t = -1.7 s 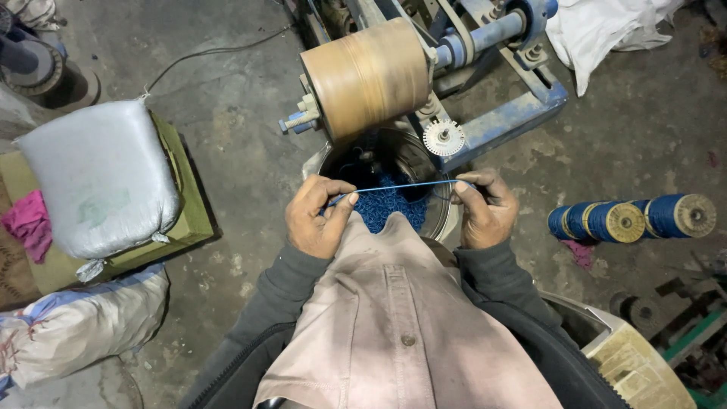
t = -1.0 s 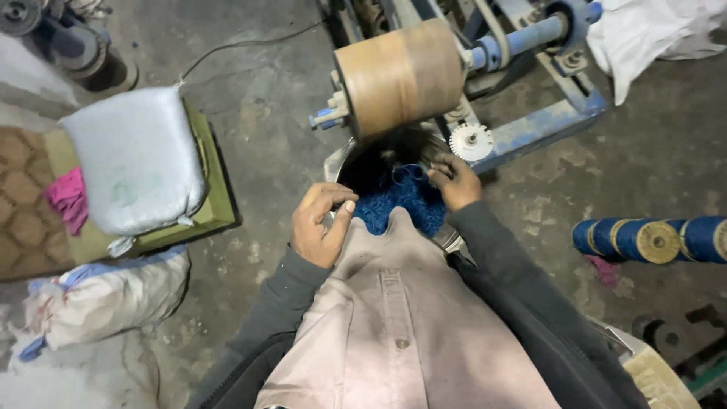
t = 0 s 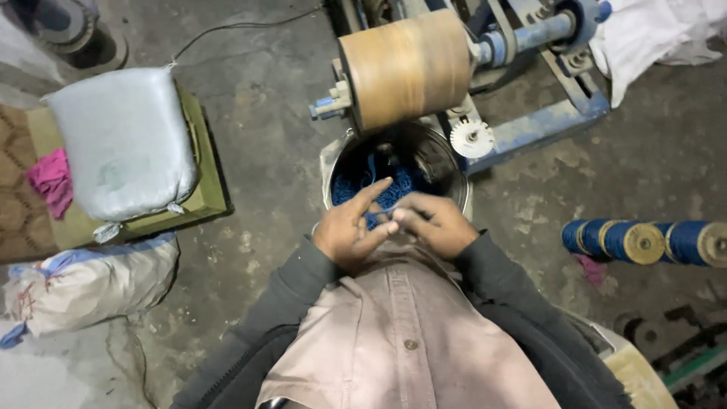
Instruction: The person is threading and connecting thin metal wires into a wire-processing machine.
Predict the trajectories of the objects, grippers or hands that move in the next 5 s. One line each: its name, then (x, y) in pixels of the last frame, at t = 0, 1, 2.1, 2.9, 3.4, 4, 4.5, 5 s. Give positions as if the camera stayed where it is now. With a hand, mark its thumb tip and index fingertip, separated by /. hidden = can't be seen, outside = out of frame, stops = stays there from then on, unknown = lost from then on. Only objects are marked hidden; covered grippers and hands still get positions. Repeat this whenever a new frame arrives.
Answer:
thin blue wire: (386, 212) (438, 182) hidden hidden hidden (370, 180) (392, 210) (412, 185)
left hand: (392, 229)/(389, 185) (366, 190)/(367, 189) (361, 210)/(363, 190) (376, 250)/(381, 242) (362, 247)/(367, 240) (382, 242)/(375, 202) (374, 214)/(379, 210) (346, 193)/(348, 190)
right hand: (399, 213)/(394, 215) (510, 175)/(506, 171) (443, 185)/(442, 179) (376, 149)/(381, 137) (374, 146)/(382, 140) (361, 248)/(357, 244) (408, 213)/(408, 204) (473, 185)/(480, 178)

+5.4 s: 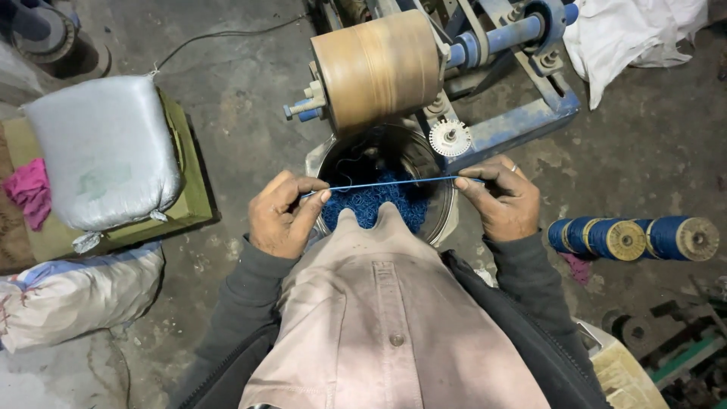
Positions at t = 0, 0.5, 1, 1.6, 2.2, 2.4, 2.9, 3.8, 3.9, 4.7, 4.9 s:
thin blue wire: (392, 183) (394, 185) (414, 202) (420, 194) (424, 187) (425, 187) (436, 188) (432, 196) (432, 196) (425, 198) (427, 199)
left hand: (325, 190)/(325, 185) (326, 193)/(325, 189) (381, 209)/(391, 186) (411, 197)/(415, 198) (387, 195)/(389, 194) (382, 193)/(386, 190) (412, 196)/(420, 197) (404, 204)/(412, 203) stops
right hand: (457, 177)/(465, 171) (462, 178)/(469, 173) (437, 192)/(443, 184) (424, 197)/(429, 190) (464, 181)/(471, 177) (468, 178)/(473, 174) (450, 184)/(457, 180) (453, 188)/(459, 183) (454, 189)/(460, 184) (447, 194)/(455, 187) (447, 195)/(455, 188)

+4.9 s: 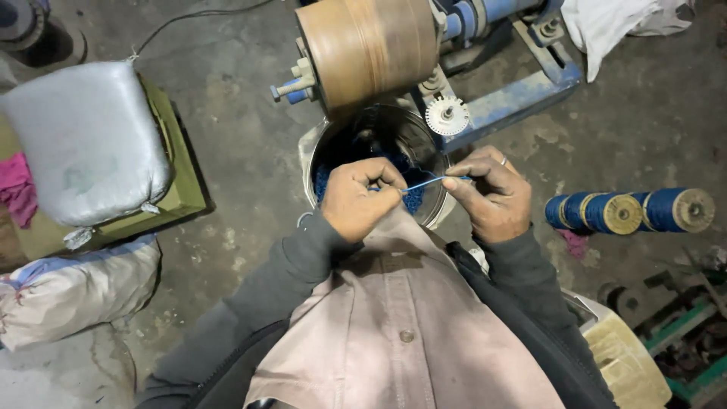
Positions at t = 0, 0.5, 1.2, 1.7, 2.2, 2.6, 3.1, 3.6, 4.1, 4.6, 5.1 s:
thin blue wire: (424, 183) (426, 180) (408, 199) (408, 203) (409, 205) (408, 202) (409, 180) (411, 179) (411, 181) (416, 179) (413, 184)
left hand: (397, 190)/(406, 188) (395, 190)/(407, 188) (402, 195)/(408, 194) (402, 199)/(405, 197) (406, 202)/(408, 199) (404, 199)/(406, 197) (363, 182)/(364, 178) (348, 180)/(347, 177) (346, 180)/(345, 177) (347, 181)/(343, 177) (351, 186)/(351, 180)
right hand: (444, 178)/(452, 170) (449, 174)/(457, 166) (410, 199)/(409, 197) (408, 202)/(408, 201) (409, 204)/(409, 206) (411, 202)/(410, 205) (454, 181)/(450, 185) (472, 180)/(476, 181) (472, 180)/(478, 181) (489, 177)/(491, 178) (477, 188)/(471, 174)

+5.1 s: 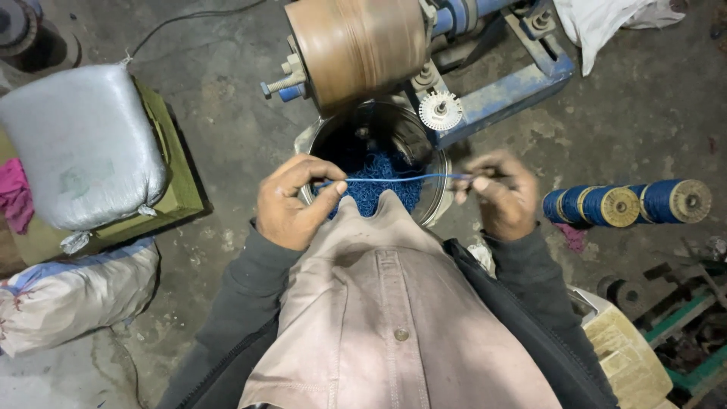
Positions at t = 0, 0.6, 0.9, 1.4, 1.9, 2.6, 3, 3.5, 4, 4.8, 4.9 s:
thin blue wire: (407, 178) (388, 199) (390, 197) (385, 188) (386, 179) stops
left hand: (345, 181)/(344, 175) (383, 197)/(387, 191) (383, 201)/(385, 195) (381, 186)/(378, 186) (380, 174)/(378, 176) stops
right hand: (470, 181)/(465, 168) (394, 200)/(389, 199) (395, 199)/(388, 200) (387, 184)/(387, 190) (393, 176)/(386, 181) (388, 170)/(388, 178) stops

